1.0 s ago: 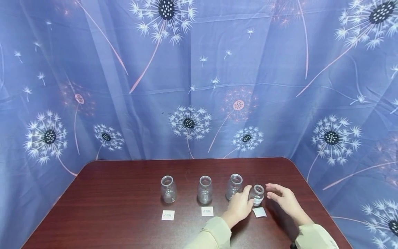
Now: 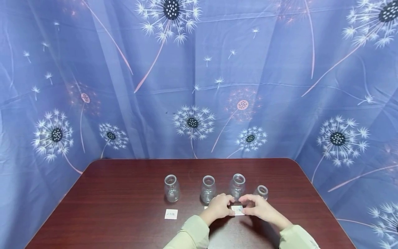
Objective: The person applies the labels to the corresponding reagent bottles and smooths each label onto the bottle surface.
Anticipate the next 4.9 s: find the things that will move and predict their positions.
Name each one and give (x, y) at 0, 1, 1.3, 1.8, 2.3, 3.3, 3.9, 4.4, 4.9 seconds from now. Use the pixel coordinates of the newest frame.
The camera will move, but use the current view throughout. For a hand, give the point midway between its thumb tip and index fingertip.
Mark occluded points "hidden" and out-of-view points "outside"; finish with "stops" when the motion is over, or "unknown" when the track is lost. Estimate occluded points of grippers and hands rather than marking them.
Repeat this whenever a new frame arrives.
white handwritten label: (237, 210) (238, 211) (239, 210) (241, 202) (237, 201) (240, 206) (241, 207) stops
left hand: (236, 209) (236, 212) (236, 209) (237, 202) (235, 201) (238, 203) (238, 204) stops

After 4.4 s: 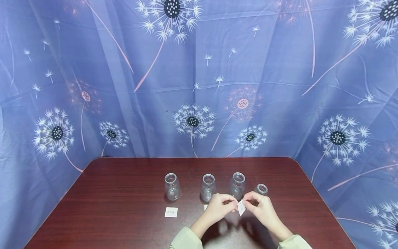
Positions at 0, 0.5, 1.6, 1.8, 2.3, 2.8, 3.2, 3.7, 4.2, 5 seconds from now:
white handwritten label: (241, 207) (242, 208) (238, 198) (240, 198) (245, 202) (247, 200) (248, 201) (245, 203) (243, 209) (237, 198)
white label backing paper: hidden hidden hidden (235, 195) (238, 202) (239, 208) (239, 207) stops
left hand: (239, 204) (239, 206) (232, 199) (233, 197) (238, 202) (241, 207) (239, 211) (238, 202) (243, 204) (235, 199)
right hand: (245, 202) (247, 204) (248, 202) (248, 201) (249, 199) (252, 196) (252, 197) (251, 199) (246, 205) (244, 200)

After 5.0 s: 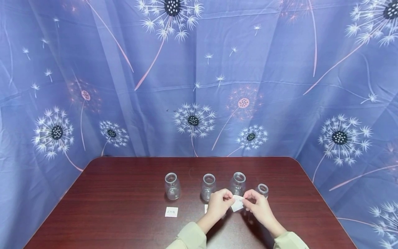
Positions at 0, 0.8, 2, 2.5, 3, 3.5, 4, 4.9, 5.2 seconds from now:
left hand: (236, 199) (235, 195) (233, 187) (237, 187) stops
right hand: (245, 200) (246, 196) (245, 188) (242, 185) (242, 186) (243, 186) (246, 185) stops

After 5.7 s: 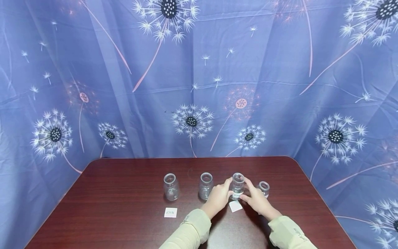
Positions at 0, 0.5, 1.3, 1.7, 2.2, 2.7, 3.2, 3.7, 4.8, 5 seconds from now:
left hand: (235, 185) (235, 185) (235, 180) (227, 178) (209, 201) (206, 208) (206, 210) (206, 210) (207, 204) (206, 203)
right hand: (243, 187) (240, 186) (244, 185) (241, 181) (218, 198) (214, 206) (214, 211) (214, 211) (216, 204) (215, 206)

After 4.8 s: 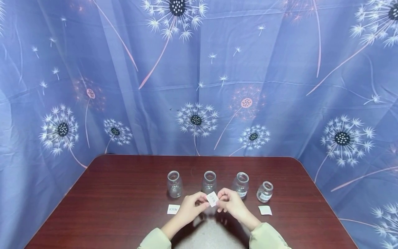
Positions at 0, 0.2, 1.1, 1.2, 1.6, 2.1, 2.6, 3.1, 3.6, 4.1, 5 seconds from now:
white handwritten label: (212, 199) (211, 200) (210, 204) (211, 205) (213, 207) (214, 208) (214, 209) (211, 208) (210, 202) (218, 204) (218, 208)

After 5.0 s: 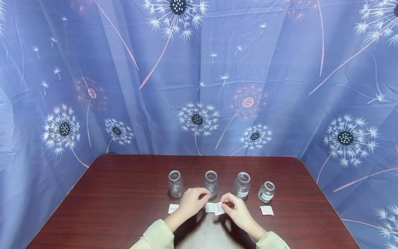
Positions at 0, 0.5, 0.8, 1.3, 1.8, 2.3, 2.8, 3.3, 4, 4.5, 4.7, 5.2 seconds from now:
white handwritten label: (220, 208) (217, 209) (214, 200) (211, 196) (211, 194) stops
left hand: (212, 196) (217, 206) (211, 200) (208, 197) (209, 195) (208, 194) (207, 194) (209, 184) stops
right hand: (223, 204) (221, 204) (222, 201) (218, 199) (218, 197) (218, 194) (219, 188) (215, 183) stops

